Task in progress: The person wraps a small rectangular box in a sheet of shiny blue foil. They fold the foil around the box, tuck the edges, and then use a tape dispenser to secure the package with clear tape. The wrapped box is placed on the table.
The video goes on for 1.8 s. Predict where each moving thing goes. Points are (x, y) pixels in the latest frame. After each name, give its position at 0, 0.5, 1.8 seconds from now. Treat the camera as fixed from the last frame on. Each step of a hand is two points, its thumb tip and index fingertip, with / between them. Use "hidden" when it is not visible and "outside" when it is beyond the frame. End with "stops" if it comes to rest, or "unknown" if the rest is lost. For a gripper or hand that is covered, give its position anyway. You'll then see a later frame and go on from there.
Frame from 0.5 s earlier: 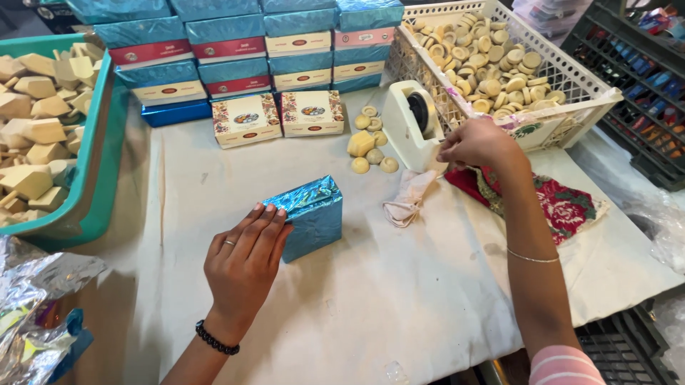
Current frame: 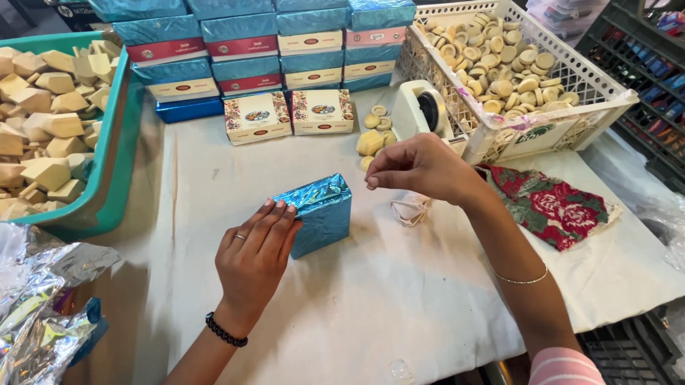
strip of clear tape: (370, 189) (360, 169) (321, 181)
right hand: (374, 182)/(372, 179) (367, 188)/(353, 147) (322, 197)/(320, 165)

